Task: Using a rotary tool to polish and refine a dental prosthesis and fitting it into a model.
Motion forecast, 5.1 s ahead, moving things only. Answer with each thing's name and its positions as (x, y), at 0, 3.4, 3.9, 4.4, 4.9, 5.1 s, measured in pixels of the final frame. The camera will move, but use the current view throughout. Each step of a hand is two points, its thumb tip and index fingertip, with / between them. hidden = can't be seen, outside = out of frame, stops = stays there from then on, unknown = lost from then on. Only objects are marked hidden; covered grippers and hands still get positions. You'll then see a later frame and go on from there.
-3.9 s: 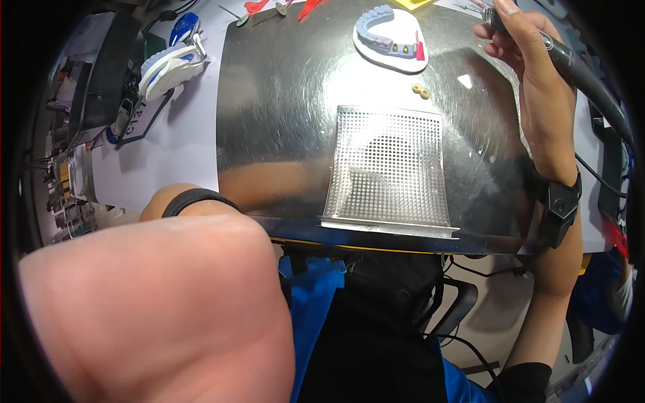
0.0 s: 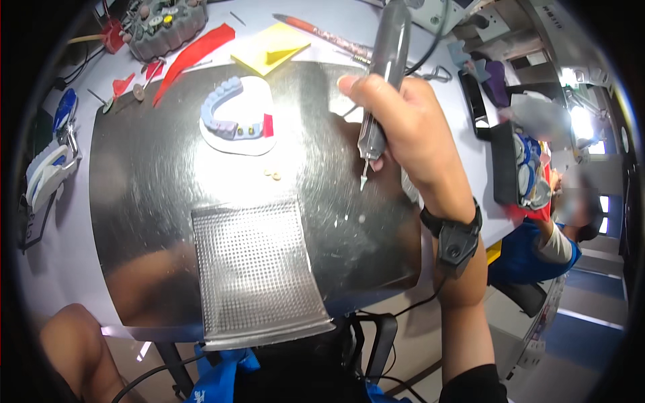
dark gray rotary handpiece: (384, 81) (356, 110) (356, 110) (356, 110) (356, 110) (351, 112)

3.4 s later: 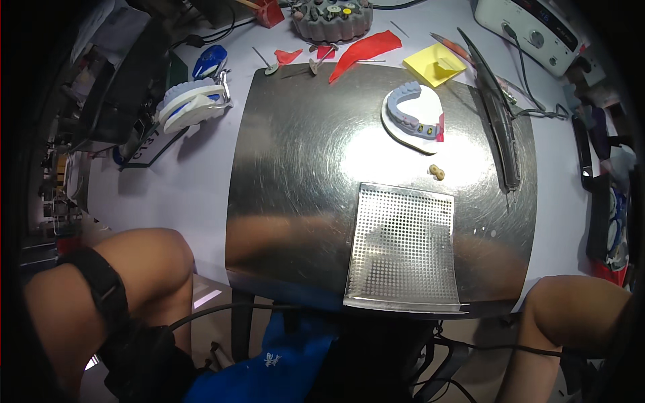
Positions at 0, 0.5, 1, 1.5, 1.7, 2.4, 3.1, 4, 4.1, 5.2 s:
dark gray rotary handpiece: (502, 136) (502, 136) (502, 136) (502, 136) (499, 138) (481, 89) stops
blue dental model on white base: (413, 118) (413, 118) (413, 118) (413, 118) (413, 118) (416, 123) (420, 134) (411, 121) stops
small ivory dental prosthesis: (436, 172) (436, 172) (436, 172) (436, 172) (436, 172) (438, 172) (463, 129) (427, 132) (425, 131) (434, 121)
small red articulating paper: (441, 128) (441, 128) (441, 128) (441, 128) (441, 128) (441, 128) hidden (412, 120) (410, 121) (393, 127)

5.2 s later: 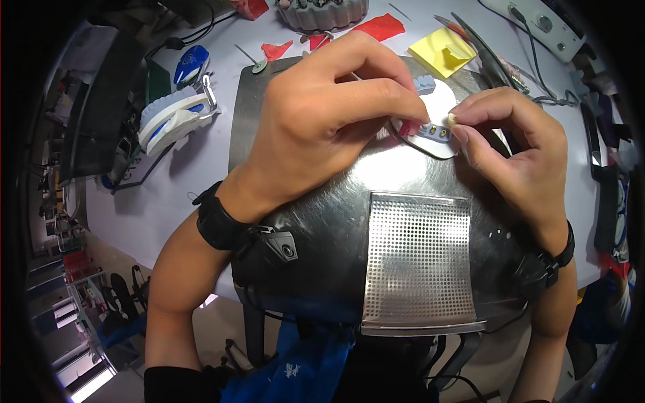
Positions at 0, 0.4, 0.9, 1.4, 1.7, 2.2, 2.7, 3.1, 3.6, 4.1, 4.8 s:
blue dental model on white base: (431, 117) (431, 117) (431, 117) (421, 116) (417, 115) (449, 138) (453, 139) (430, 114) (440, 141) (429, 127) (434, 126)
small ivory dental prosthesis: (451, 119) (446, 128) (437, 126) (434, 127) (436, 127) (484, 141) (481, 140) (464, 123) (459, 138) (454, 152) hidden
small red articulating paper: (408, 129) (430, 132) (425, 123) (428, 115) (421, 115) (473, 107) (472, 109) (469, 101) (475, 153) (467, 134) (470, 129)
left hand: (391, 112)/(420, 106) (398, 112)/(433, 112) (392, 103)/(430, 104) (405, 124)/(439, 76) (413, 146)/(444, 71) (466, 165)/(458, 105) (472, 158)/(462, 103) (442, 135)/(434, 59) (450, 194)/(464, 71) (443, 177)/(444, 63) (448, 168)/(450, 64)
right hand: (468, 135)/(468, 119) (462, 142)/(458, 125) (459, 141)/(456, 125) (460, 142)/(456, 125) (456, 151)/(456, 113) (461, 163)/(466, 125) (461, 164)/(473, 126) (470, 143)/(470, 121) (468, 177)/(472, 152) (458, 161)/(457, 141) (461, 154)/(465, 148)

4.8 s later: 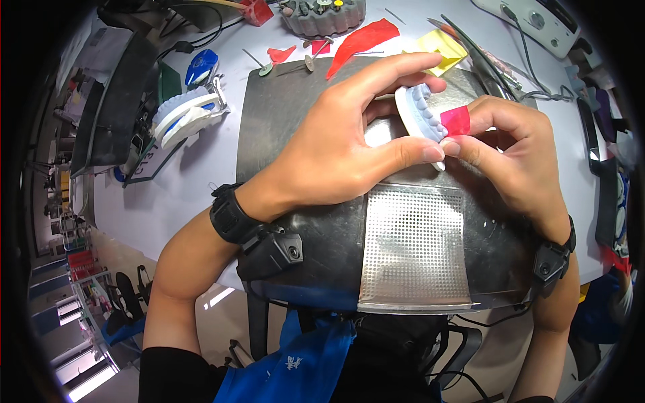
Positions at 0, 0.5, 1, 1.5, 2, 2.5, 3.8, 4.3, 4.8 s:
dark gray rotary handpiece: (490, 83) (490, 83) (490, 83) (490, 83) (490, 83) (517, 106) (554, 202) (548, 197) (544, 197)
blue dental model on white base: (421, 119) (420, 117) (417, 116) (430, 133) stops
small ivory dental prosthesis: hidden hidden (439, 122) (444, 107) (442, 106) (442, 143) (438, 144) stops
small red articulating paper: (456, 121) (455, 116) (431, 105) (428, 118) (425, 131) hidden hidden hidden hidden
left hand: (437, 157)/(436, 63) (434, 152)/(427, 52) (424, 146)/(420, 54) (416, 128)/(431, 78) (425, 110)/(435, 87) (428, 152)/(434, 128) (421, 162)/(414, 138) unknown
right hand: (451, 146)/(455, 140) (452, 137)/(454, 130) (449, 135)/(445, 122) (455, 121)/(457, 96) (456, 128)/(470, 95) (501, 98)/(519, 125) (523, 198)/(520, 152) (519, 190)/(517, 148) (513, 185)/(513, 146)

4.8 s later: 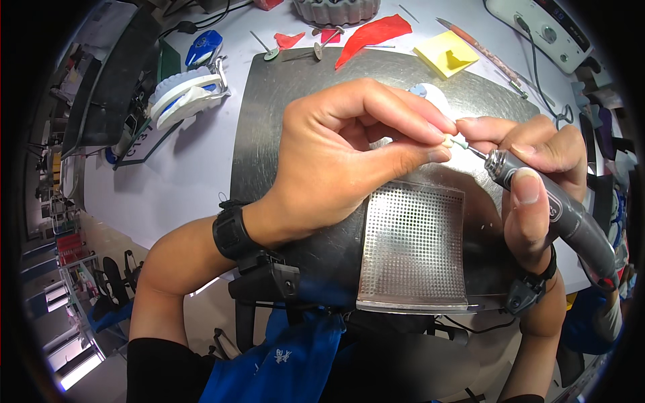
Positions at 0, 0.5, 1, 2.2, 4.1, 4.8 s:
dark gray rotary handpiece: (554, 207) (551, 113) (541, 149) (543, 104) (525, 79) (525, 79)
small ivory dental prosthesis: (447, 141) (439, 130) hidden hidden hidden hidden
left hand: (429, 156)/(429, 133) (454, 133)/(449, 113) (435, 119)/(448, 99) (499, 237)/(550, 260) (600, 234)/(593, 194) (615, 210)/(590, 194)
right hand: (524, 191)/(526, 154) (562, 116)/(529, 93) (530, 92)/(509, 115) (525, 90)/(487, 76) unknown

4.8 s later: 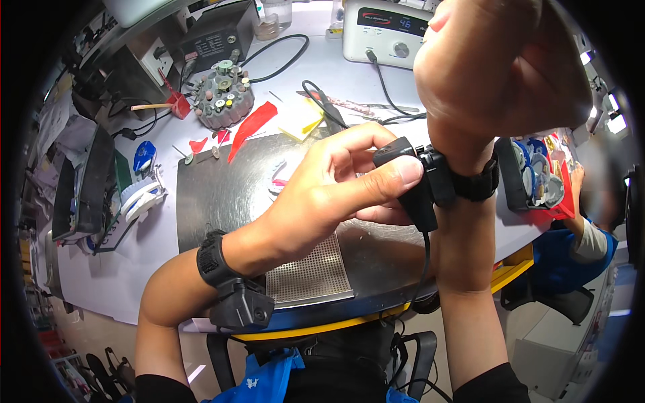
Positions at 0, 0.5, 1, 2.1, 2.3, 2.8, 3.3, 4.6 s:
left hand: (418, 165)/(413, 168) (399, 147)/(405, 130) (373, 138)/(389, 130) (405, 247)/(416, 158) (411, 258)/(431, 169) (434, 265)/(417, 147) (408, 235)/(423, 171) (424, 206)/(402, 170)
right hand: outside/(449, 13) outside/(338, 14) (315, 22)/(326, 30) unknown

